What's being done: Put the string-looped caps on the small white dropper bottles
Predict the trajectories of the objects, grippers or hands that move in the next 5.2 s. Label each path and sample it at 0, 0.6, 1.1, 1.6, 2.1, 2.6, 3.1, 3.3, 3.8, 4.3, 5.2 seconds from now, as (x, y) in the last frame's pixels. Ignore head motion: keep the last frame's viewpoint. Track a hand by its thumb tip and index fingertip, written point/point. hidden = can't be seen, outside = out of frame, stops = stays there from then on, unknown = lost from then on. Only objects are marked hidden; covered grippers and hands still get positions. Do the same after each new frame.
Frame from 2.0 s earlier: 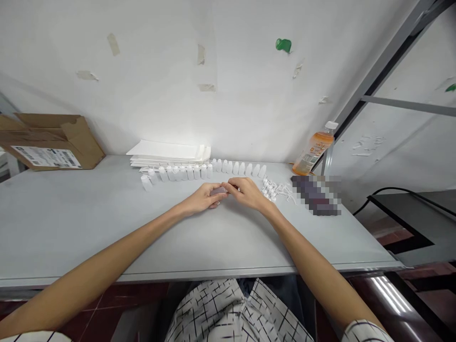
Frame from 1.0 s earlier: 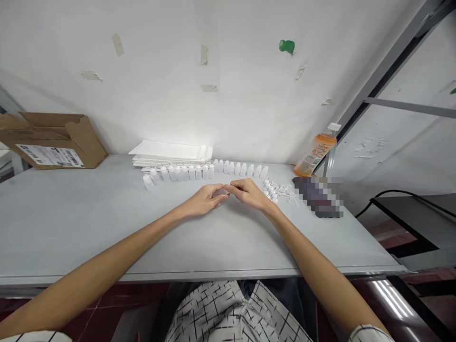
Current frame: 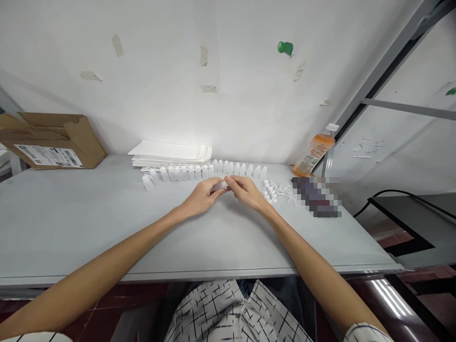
small white dropper bottle: (219, 186) (210, 176) (210, 175) (216, 183) (216, 183) (215, 183) (216, 184) (216, 184) (216, 185) (218, 188) (213, 170)
left hand: (227, 189)/(225, 190) (223, 175)/(213, 180) (221, 172)/(213, 180) (225, 180)/(222, 186) (225, 182)/(224, 188) (225, 181)/(224, 187) (226, 183)/(225, 188) (225, 182)/(225, 187) (225, 182)/(224, 189) (225, 188)/(224, 191) (207, 161)/(213, 170)
right hand: (226, 176)/(232, 191) (216, 193)/(216, 193) (222, 188)/(220, 190) (232, 169)/(233, 176) (230, 172)/(231, 179) (229, 171)/(231, 181) (229, 172)/(232, 181) (229, 172)/(232, 181) (228, 174)/(232, 183) (227, 183)/(229, 190) (217, 167)/(219, 172)

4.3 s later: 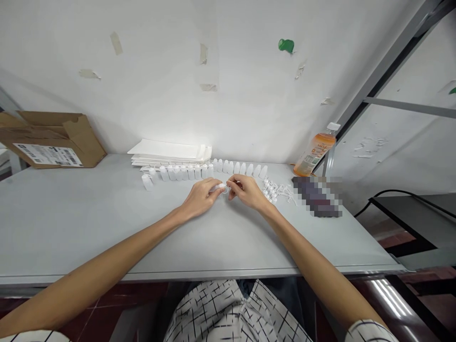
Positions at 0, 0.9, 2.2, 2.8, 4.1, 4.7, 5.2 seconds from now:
small white dropper bottle: (217, 187) (213, 169) (158, 182) stops
small white dropper bottle: (264, 172) (264, 172) (264, 172) hidden (218, 187) (220, 191) (221, 191)
left hand: (225, 187)/(224, 190) (206, 160)/(213, 169) (138, 128)/(153, 145) (187, 152)/(190, 165) (221, 191)/(222, 184) (222, 195)/(223, 190) (223, 194)/(224, 191)
right hand: (227, 182)/(229, 190) (216, 166)/(218, 171) (158, 172)/(158, 176) (231, 153)/(228, 154) (263, 164)/(262, 166) (280, 178)/(278, 178) (281, 162)/(278, 165)

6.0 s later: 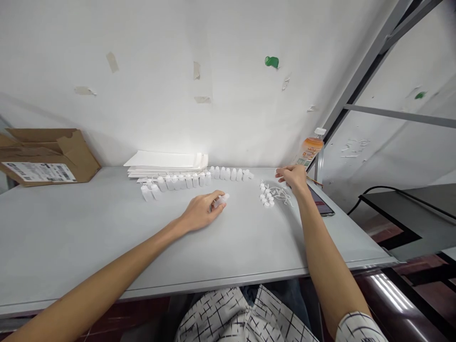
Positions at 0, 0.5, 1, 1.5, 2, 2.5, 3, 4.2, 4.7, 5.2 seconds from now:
small white dropper bottle: (221, 199) (221, 198) (220, 197) (220, 196) (219, 195) (219, 194) (218, 190) (215, 190) stops
white string loop: (278, 177) (235, 192) (229, 198) (225, 197) (224, 196) (222, 195) (220, 193) (219, 193) (218, 197) (217, 193)
left hand: (224, 204)/(224, 198) (225, 200)/(225, 194) (224, 199)/(226, 196) (221, 197)/(226, 195) (221, 192)/(228, 192) (220, 190)/(225, 188) (216, 192)/(221, 183) (216, 191)/(221, 184) (216, 192)/(220, 187) (217, 187)/(219, 189)
right hand: (277, 170)/(276, 172) (235, 184)/(235, 188) (229, 192)/(224, 197) (226, 193)/(220, 200) (223, 196)/(223, 202) (222, 194)/(225, 203) (221, 187)/(220, 189) stops

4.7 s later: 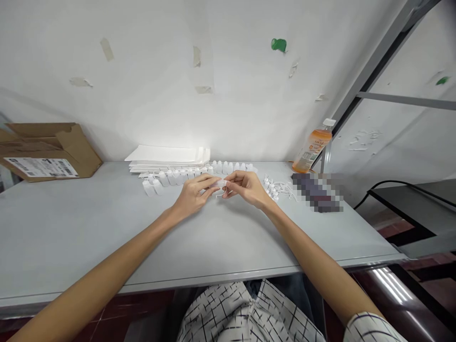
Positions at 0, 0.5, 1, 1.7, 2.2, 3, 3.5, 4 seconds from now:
small white dropper bottle: (219, 184) (216, 183) (217, 185) (218, 185) (221, 188) (223, 192) stops
small white bottle cap: hidden hidden hidden hidden hidden (254, 188) (242, 188) (232, 188)
left hand: (219, 186)/(223, 182) (220, 182)/(222, 184) (219, 186)/(221, 186) (221, 188)/(224, 186) (226, 192)/(223, 181) (230, 198)/(225, 194) (230, 199)/(224, 194) (229, 197)/(221, 194)
right hand: (222, 183)/(223, 184) (223, 182)/(225, 182) (222, 185)/(223, 184) (223, 179)/(222, 183) (268, 172)/(265, 174) (258, 184)/(253, 185) (243, 189)/(244, 191) (232, 191)/(232, 189)

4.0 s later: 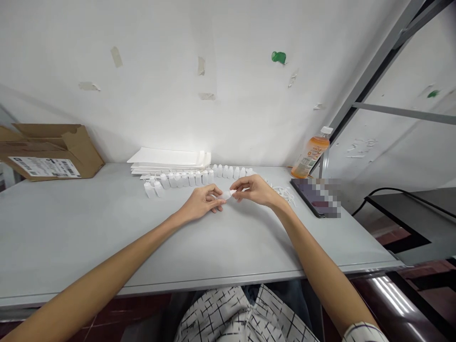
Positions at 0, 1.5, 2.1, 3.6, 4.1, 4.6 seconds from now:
small white dropper bottle: (224, 196) (225, 193) (225, 193) (223, 196) (223, 196) (217, 186)
white string loop: hidden hidden hidden (228, 195) (231, 186) (228, 182)
small white bottle cap: (232, 192) (233, 189) (232, 189) (230, 195) (230, 194) (224, 182)
left hand: (229, 201)/(221, 198) (228, 195)/(217, 197) (230, 196)/(217, 197) (225, 200)/(220, 179) (226, 200)/(226, 185) (213, 191)/(216, 190)
right hand: (232, 195)/(232, 192) (230, 190)/(231, 189) (228, 188)/(233, 193) (229, 190)/(228, 193) (228, 180)/(233, 182) (232, 176)/(230, 180)

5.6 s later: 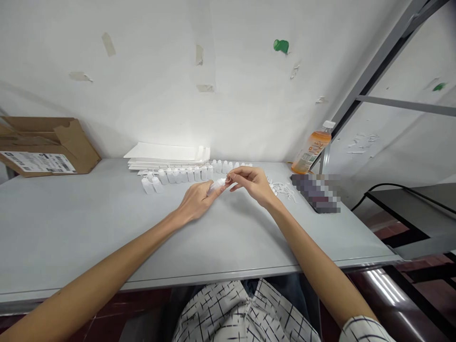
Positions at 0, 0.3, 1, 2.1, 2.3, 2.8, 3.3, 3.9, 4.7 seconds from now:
small white dropper bottle: (217, 185) (216, 185) (218, 186) (195, 161) (172, 188) (159, 188) (158, 186) (161, 186) (165, 185)
white string loop: (227, 181) (226, 181) (227, 183) (209, 164) hidden hidden hidden hidden hidden
small white bottle cap: (222, 181) (222, 181) (223, 183) (183, 181) (175, 180) (159, 180) hidden hidden (163, 179)
left hand: (224, 186)/(210, 198) (224, 185)/(208, 197) (225, 188)/(208, 198) (193, 153)/(185, 168) (147, 131)/(149, 153) (134, 130)/(143, 153) (136, 130)/(144, 153) (144, 136)/(156, 159) (223, 196)/(210, 209)
right hand: (229, 175)/(228, 180) (229, 174)/(228, 179) (228, 177)/(227, 184) (214, 164)/(214, 169) (187, 175)/(184, 179) (168, 175)/(167, 181) (167, 175)/(165, 181) (198, 164)/(192, 163) (256, 169)/(250, 169)

